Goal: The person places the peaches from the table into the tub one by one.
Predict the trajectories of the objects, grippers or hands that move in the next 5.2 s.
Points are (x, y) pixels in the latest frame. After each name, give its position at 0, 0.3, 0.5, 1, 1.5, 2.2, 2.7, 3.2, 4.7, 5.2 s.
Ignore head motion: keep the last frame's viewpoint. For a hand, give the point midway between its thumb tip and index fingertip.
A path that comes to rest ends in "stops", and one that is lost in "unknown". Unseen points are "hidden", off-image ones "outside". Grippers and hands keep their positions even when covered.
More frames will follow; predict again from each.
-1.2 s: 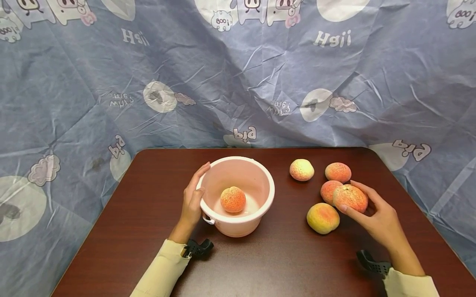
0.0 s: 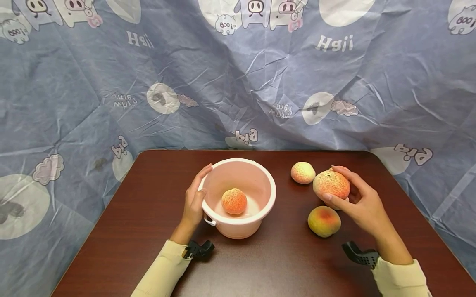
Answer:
speckled orange and cream peach: (331, 186) (328, 185) (325, 184) (317, 181) (305, 181) (287, 180) (275, 179) (263, 180) (242, 182) (241, 187)
right hand: (337, 183) (333, 182) (329, 181) (320, 179) (309, 179) (291, 179) (277, 177) (265, 177) (243, 182) (241, 186)

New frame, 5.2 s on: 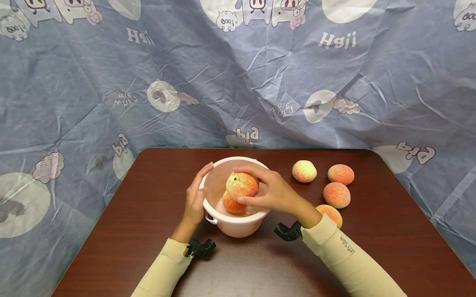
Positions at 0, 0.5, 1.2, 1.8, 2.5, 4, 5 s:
speckled orange and cream peach: (242, 186) (241, 192) (241, 198) (247, 209) stops
right hand: (242, 185) (241, 193) (238, 197) (237, 199) (237, 198) (240, 196) (243, 192)

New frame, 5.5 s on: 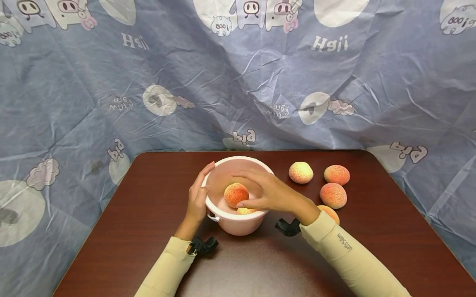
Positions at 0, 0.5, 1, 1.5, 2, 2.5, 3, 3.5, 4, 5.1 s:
right hand: (241, 192) (249, 185) (258, 183) (267, 184) (276, 186) (283, 188) (291, 192) (297, 194) (304, 197) (316, 203)

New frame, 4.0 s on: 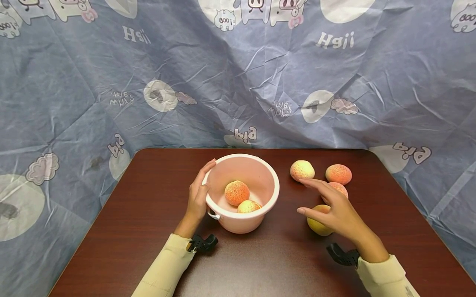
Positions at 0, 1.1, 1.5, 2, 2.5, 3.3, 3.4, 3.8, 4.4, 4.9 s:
right hand: (306, 197) (319, 203) (323, 203) (326, 204) (327, 205) (326, 209) stops

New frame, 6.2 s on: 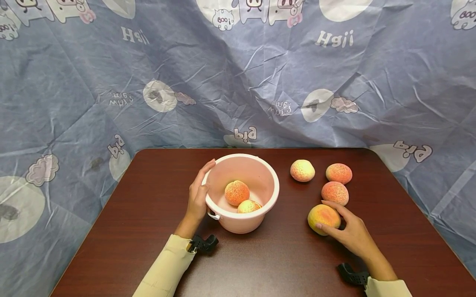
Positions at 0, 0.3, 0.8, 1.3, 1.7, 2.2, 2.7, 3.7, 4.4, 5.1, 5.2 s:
yellow peach with red blush: (324, 219) (324, 219) (324, 218) (323, 214) (322, 209) (322, 205) (320, 198) (316, 189) (305, 178) (291, 169) (287, 168)
right hand: (326, 213) (326, 213) (326, 212) (325, 208) (324, 203) (324, 199) (322, 192) (319, 183) (309, 174) (293, 164) (290, 163)

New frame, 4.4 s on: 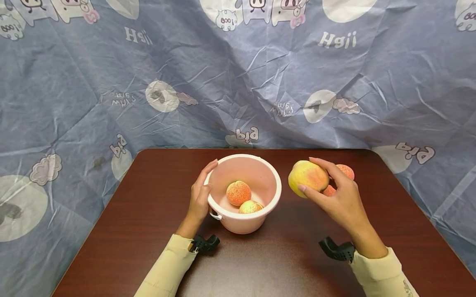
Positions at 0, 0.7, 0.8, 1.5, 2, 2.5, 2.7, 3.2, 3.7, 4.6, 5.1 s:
yellow peach with red blush: (308, 179) (294, 170) (290, 169) (271, 166) (264, 165) (253, 165) (249, 165) (240, 166) (238, 170) (238, 177) (237, 179)
right hand: (311, 175) (296, 165) (293, 164) (273, 161) (265, 159) (255, 159) (251, 160) (241, 161) (239, 165) (237, 172) (236, 174)

